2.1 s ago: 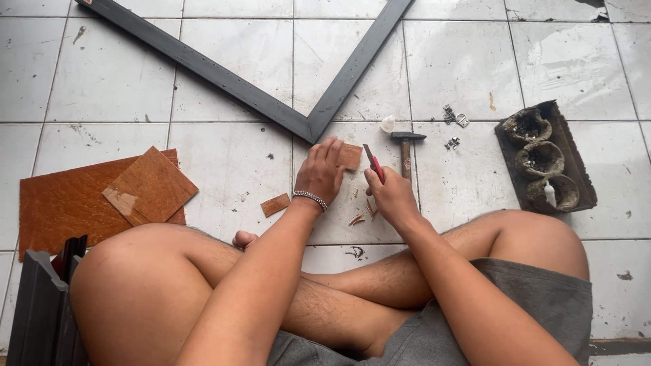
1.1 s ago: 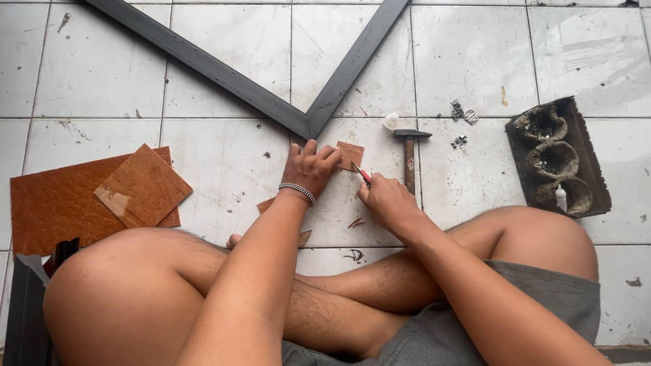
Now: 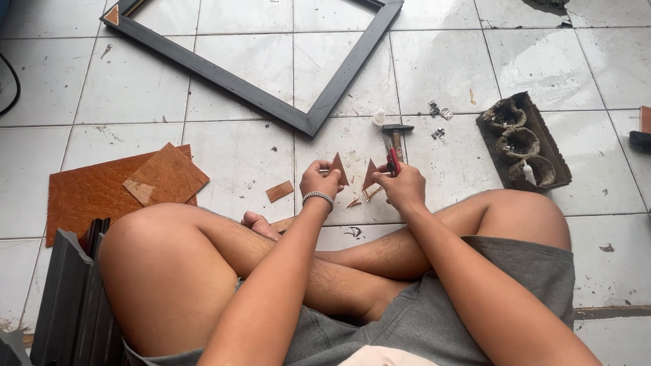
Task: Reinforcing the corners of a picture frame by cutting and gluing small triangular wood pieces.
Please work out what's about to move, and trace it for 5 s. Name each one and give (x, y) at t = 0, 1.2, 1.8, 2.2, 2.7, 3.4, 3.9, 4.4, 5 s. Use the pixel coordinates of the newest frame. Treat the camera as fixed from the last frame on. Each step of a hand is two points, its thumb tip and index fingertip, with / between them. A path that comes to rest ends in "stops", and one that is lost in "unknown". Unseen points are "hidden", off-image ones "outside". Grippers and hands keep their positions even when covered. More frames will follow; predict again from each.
red utility knife: (394, 160) (359, 183) (359, 186) stops
left hand: (337, 175)/(335, 169) (322, 169)/(329, 177) (325, 174)/(331, 180) stops
right hand: (378, 177)/(380, 172) (356, 186)/(363, 192) (356, 186)/(366, 195) (354, 188)/(365, 196) (355, 188)/(366, 195) (353, 189)/(366, 197) (350, 189)/(367, 201) stops

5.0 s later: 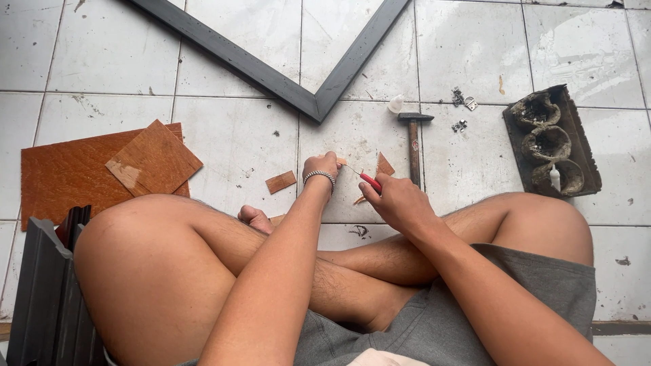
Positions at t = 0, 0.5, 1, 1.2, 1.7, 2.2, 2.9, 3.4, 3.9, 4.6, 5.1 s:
red utility knife: (369, 181) (369, 182) (368, 181) (366, 180) (366, 175) (369, 182) (365, 181) (359, 175) (377, 182) (400, 162) (372, 193)
small triangular wood piece: (341, 162) (341, 162) (341, 161) (341, 161) (342, 162) (343, 163) (344, 162) (340, 162) (342, 164) (377, 164) (342, 169)
left hand: (335, 161)/(342, 167) (335, 161)/(342, 166) (334, 161)/(342, 166) (334, 160)/(342, 166) (336, 162)/(343, 167) (337, 162)/(345, 169) (338, 162)/(343, 168) (339, 161)/(342, 168) (336, 164)/(342, 170) (376, 171)/(374, 182) (333, 166)/(338, 177)
right hand: (363, 184)/(379, 197) (363, 185)/(378, 198) (360, 184)/(377, 194) (360, 184)/(376, 193) (360, 179)/(374, 191) (364, 186)/(377, 202) (359, 185)/(372, 200) (355, 179)/(367, 190) (369, 184)/(381, 198) (380, 173)/(394, 184) (369, 194)/(376, 201)

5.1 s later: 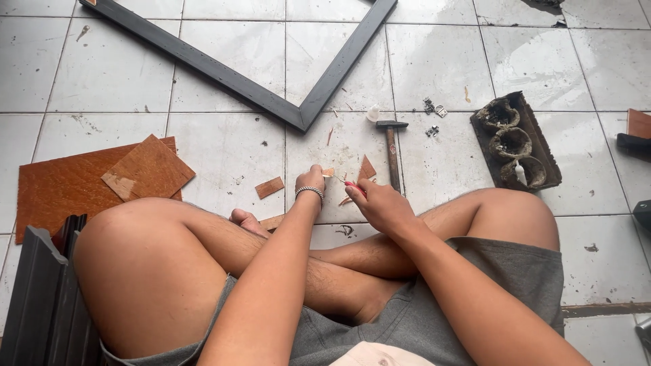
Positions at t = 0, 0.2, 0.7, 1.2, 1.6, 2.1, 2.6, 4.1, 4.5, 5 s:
red utility knife: (353, 187) (352, 186) (349, 187) (348, 188) (346, 183) (353, 177) (354, 175) (368, 163) (359, 181) (359, 181)
small triangular wood piece: (328, 173) (329, 172) (329, 172) (330, 172) (330, 172) (335, 163) (335, 168) (341, 168) (355, 160) (350, 147)
left hand: (319, 170)/(324, 180) (321, 171)/(328, 181) (322, 170)/(324, 176) (323, 173)/(323, 179) (323, 173)/(324, 179) (328, 164)/(337, 173) (330, 166)/(338, 176) (334, 164)/(340, 174) (350, 156)/(354, 169) (343, 141)/(342, 159)
right hand: (350, 187)/(358, 196) (349, 188)/(357, 198) (347, 189)/(355, 200) (345, 188)/(356, 199) (346, 184)/(358, 193) (350, 177)/(362, 188) (350, 178)/(363, 188) (365, 167)/(375, 173) (356, 156)/(357, 156) (359, 143)/(348, 156)

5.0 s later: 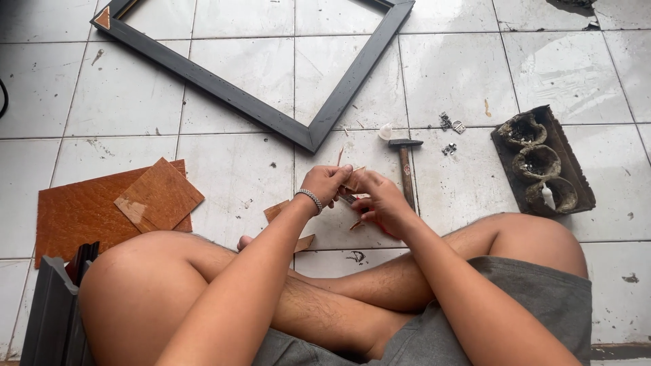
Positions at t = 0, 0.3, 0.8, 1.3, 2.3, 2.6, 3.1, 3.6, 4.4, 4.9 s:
small triangular wood piece: (355, 175) (350, 164) (346, 145) (343, 152) (325, 151) (324, 151) (324, 153) (324, 152) (310, 142) (303, 148)
dark gray picture frame: (310, 139) (309, 134) (339, 160) stops
small white glue bottle: (386, 132) (386, 132) (386, 132) (386, 132) (366, 165) (358, 171) (357, 170) (358, 177) (359, 171) (351, 174)
left hand: (348, 168)/(346, 187) (317, 154)/(312, 123) (331, 173)/(337, 123) (336, 159)/(333, 152) (325, 155)/(306, 150) (324, 157)/(308, 153) (324, 157)/(309, 153) (324, 156)/(309, 153) (313, 146)/(302, 142) (309, 151)/(298, 142)
right hand: (363, 173)/(353, 183) (356, 164)/(357, 177) (349, 151)/(351, 156) (367, 141)/(363, 161) (353, 165)/(361, 170) (347, 169)/(354, 173) (345, 164)/(353, 171) (349, 173)/(356, 182) (349, 167)/(357, 175) (339, 169)/(347, 178)

